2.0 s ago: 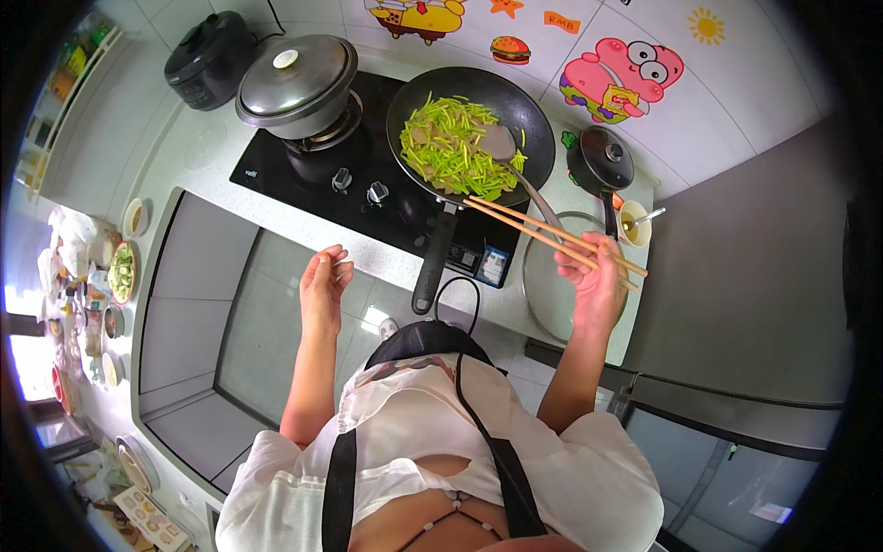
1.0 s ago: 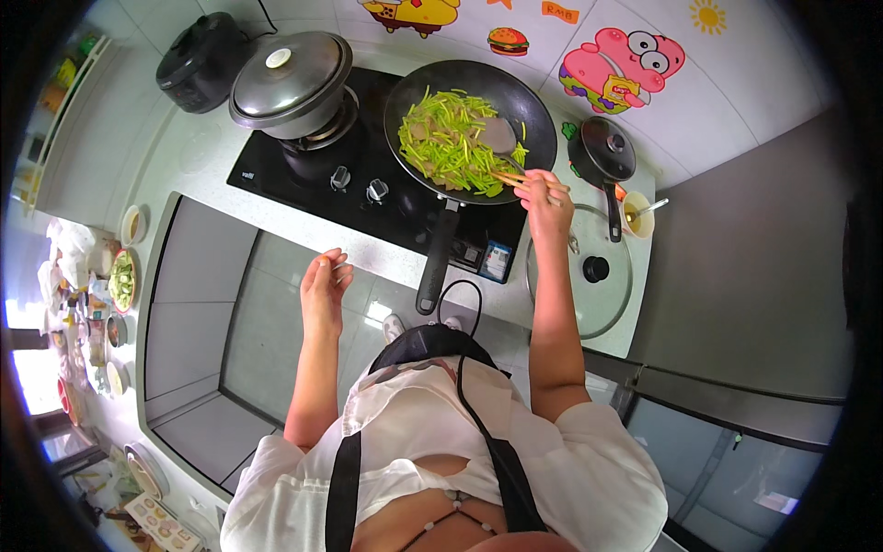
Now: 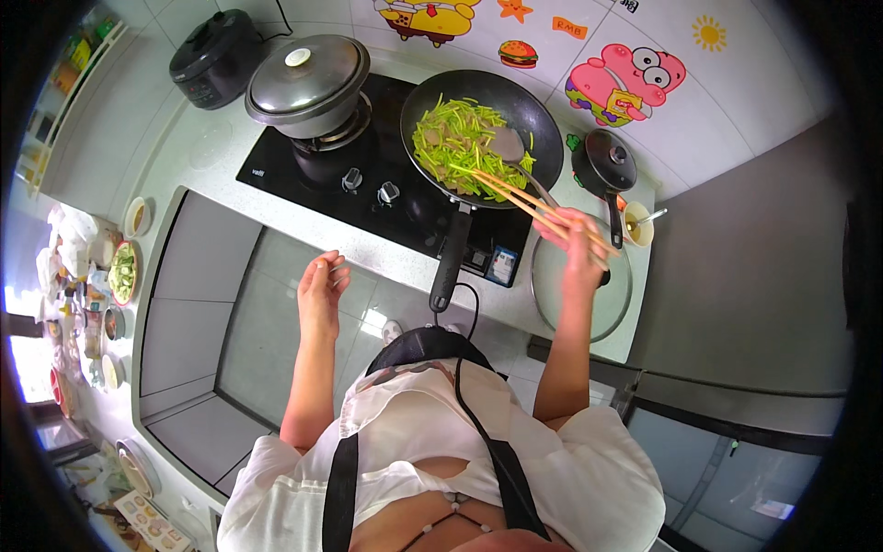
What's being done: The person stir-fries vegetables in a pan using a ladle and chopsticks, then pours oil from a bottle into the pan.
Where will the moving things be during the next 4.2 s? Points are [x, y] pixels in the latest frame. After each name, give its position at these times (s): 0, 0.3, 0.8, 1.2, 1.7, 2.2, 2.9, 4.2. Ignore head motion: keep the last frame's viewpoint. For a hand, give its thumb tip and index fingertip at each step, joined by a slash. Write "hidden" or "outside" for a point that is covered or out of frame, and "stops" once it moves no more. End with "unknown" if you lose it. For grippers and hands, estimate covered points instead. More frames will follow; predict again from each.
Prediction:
pair of wooden chopsticks: [544, 213] [599, 282] [623, 473] [431, 253] [330, 268] [319, 258] [356, 263] [353, 254]
long metal spatula ladle: [533, 182] [533, 182] [533, 182] [533, 182] [533, 182] [538, 183] [583, 124] [581, 146]
green vegetable stalk piece: [466, 171] [532, 292] [553, 543] hidden hidden hidden hidden hidden
left hand: [323, 260]/[334, 255] [324, 259]/[336, 253] [325, 260]/[337, 254] [334, 260]/[351, 257] [320, 253]/[336, 261] [315, 251]/[331, 250] [354, 259]/[369, 257] [354, 247]/[367, 246]
right hand: [581, 219]/[561, 212] [677, 277]/[661, 275] [699, 341]/[687, 355] [452, 279]/[449, 266] [441, 267]/[435, 240] [560, 216]/[574, 205] [608, 99]/[608, 89] [624, 139]/[627, 131]

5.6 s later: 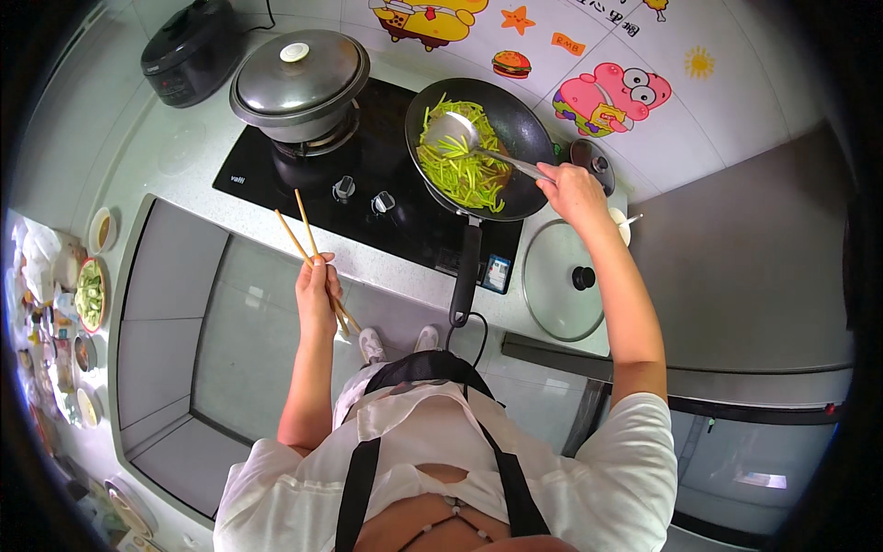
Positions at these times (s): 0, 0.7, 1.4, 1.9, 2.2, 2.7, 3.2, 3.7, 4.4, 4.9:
pair of wooden chopsticks: [317, 265] [328, 266] [343, 270] [338, 278] [340, 270] [341, 270] [340, 271] [333, 278] [328, 281] [342, 272]
long metal spatula ladle: [504, 159] [553, 136] [531, 181] [497, 169] [556, 209] [579, 211] [593, 191] [564, 181] [533, 175] [591, 154]
left hand: [319, 259]/[330, 258] [331, 259]/[342, 258] [344, 261]/[355, 263] [339, 269]/[352, 270] [343, 261]/[355, 261] [342, 262]/[354, 262] [342, 263]/[353, 263] [333, 270]/[345, 270] [327, 273]/[339, 271] [343, 262]/[354, 261]
right hand: [542, 184]/[543, 168] [577, 154]/[577, 153] [568, 241]/[559, 213] [520, 211]/[517, 189] [602, 251]/[593, 224] [632, 226]/[626, 209] [655, 210]/[641, 193] [615, 199]/[610, 187] [578, 189]/[570, 192] [615, 181]/[614, 164]

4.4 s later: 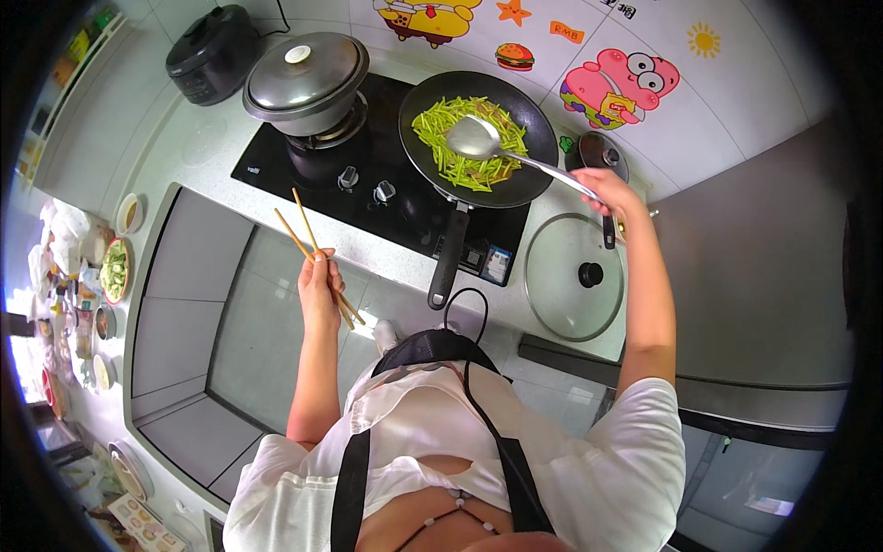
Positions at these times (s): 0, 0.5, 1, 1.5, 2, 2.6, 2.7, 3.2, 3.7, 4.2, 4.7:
long metal spatula ladle: [528, 161] [584, 136] [517, 157] [556, 136] [535, 178] [538, 155] [530, 142] [541, 143] [531, 153] [565, 143] [497, 179]
left hand: [319, 253]/[331, 252] [335, 243]/[345, 242] [325, 255]/[336, 255] [334, 241]/[345, 242] [322, 260]/[332, 260] [328, 247]/[339, 247] [327, 248]/[338, 247] [320, 257]/[331, 256] [324, 250]/[335, 250] [325, 248]/[335, 249] [319, 258]/[329, 258]
right hand: [578, 176]/[571, 180] [614, 165]/[613, 147] [552, 181]/[549, 170] [597, 177]/[596, 153] [589, 187]/[580, 181] [590, 176]/[584, 164] [586, 168]/[581, 155] [573, 179]/[574, 160] [575, 188]/[575, 169] [598, 177]/[597, 157] [544, 200]/[537, 193]

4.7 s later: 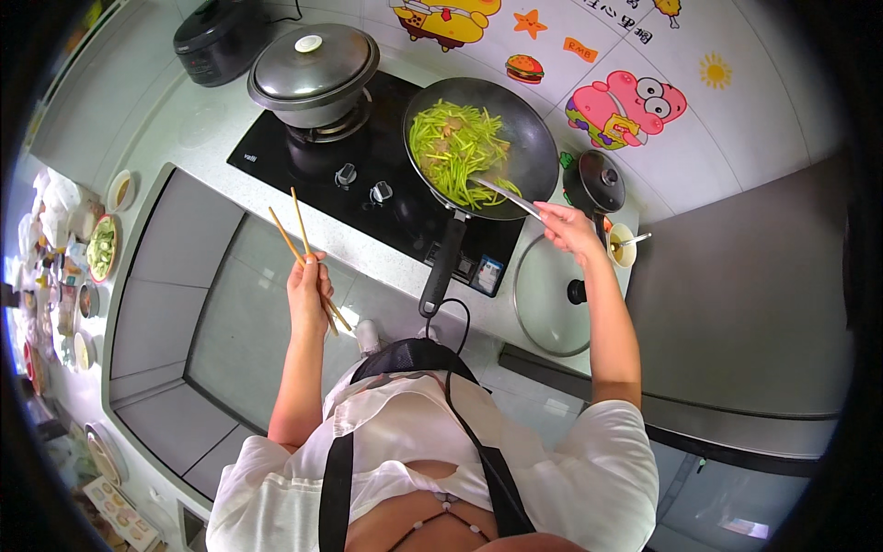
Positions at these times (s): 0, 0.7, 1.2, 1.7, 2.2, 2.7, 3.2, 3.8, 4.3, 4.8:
pair of wooden chopsticks: [309, 264] [303, 258] [309, 255] [324, 247] [318, 251] [335, 240] [319, 251] stops
long metal spatula ladle: [497, 189] [557, 156] [490, 134] [525, 177] [501, 165] [587, 209] [574, 188] [566, 160] [544, 182] [510, 169]
left hand: [312, 254]/[322, 255] [304, 252]/[314, 252] [309, 247]/[320, 247] [326, 239]/[337, 242] [319, 244]/[331, 245] [339, 232]/[350, 236] [321, 242]/[333, 244] stops
right hand: [542, 215]/[535, 207] [592, 191]/[595, 175] [531, 187]/[524, 165] [574, 253]/[556, 227] [530, 211]/[530, 187] [647, 249]/[644, 229] [630, 211]/[625, 194] [623, 185]/[620, 169] [597, 199]/[596, 191] [569, 167]/[568, 165]

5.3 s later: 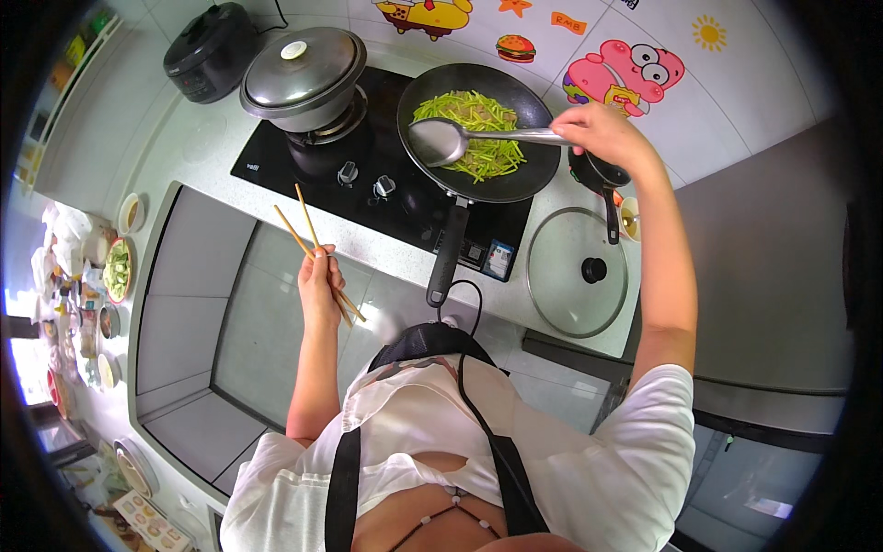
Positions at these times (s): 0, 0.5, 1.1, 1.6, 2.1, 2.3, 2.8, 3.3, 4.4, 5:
long metal spatula ladle: [491, 135] [536, 157] [567, 144] [490, 132] [490, 157] [526, 162] [548, 162] [529, 168] [523, 184] [487, 166]
right hand: [561, 132]/[557, 130] [582, 182]/[575, 180] [616, 191]/[617, 175] [527, 185]/[518, 163] [537, 211]/[533, 187] [569, 218]/[567, 197] [583, 212]/[578, 200] [565, 188]/[553, 182] [566, 205]/[553, 198] [538, 219]/[535, 195]

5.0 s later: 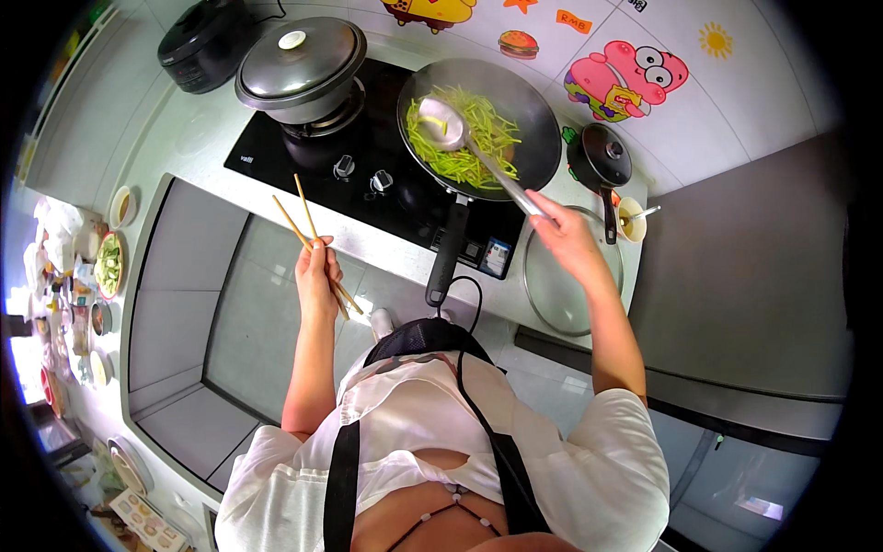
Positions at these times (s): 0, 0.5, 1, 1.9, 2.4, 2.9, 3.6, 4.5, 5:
pair of wooden chopsticks: [317, 247] [323, 249] [322, 249] [308, 246] [295, 249] [306, 256] [278, 277] [228, 221] [257, 162]
long metal spatula ladle: [487, 163] [568, 139] [482, 131] [541, 172] [494, 127] [504, 191] stops
left hand: [319, 241]/[330, 241] [324, 241]/[335, 242] [324, 243]/[335, 243] [309, 239]/[320, 239] [296, 242]/[306, 242] [306, 250]/[317, 250] [277, 269]/[289, 268] [228, 232]/[231, 233] [255, 176]/[255, 174]
right hand: [537, 218]/[534, 194] [594, 194]/[596, 177] [547, 185]/[532, 162] [608, 215]/[595, 188] [525, 182]/[522, 157] [483, 276]/[505, 238] [476, 285]/[503, 238] [388, 205]/[406, 185] [394, 193]/[410, 193]

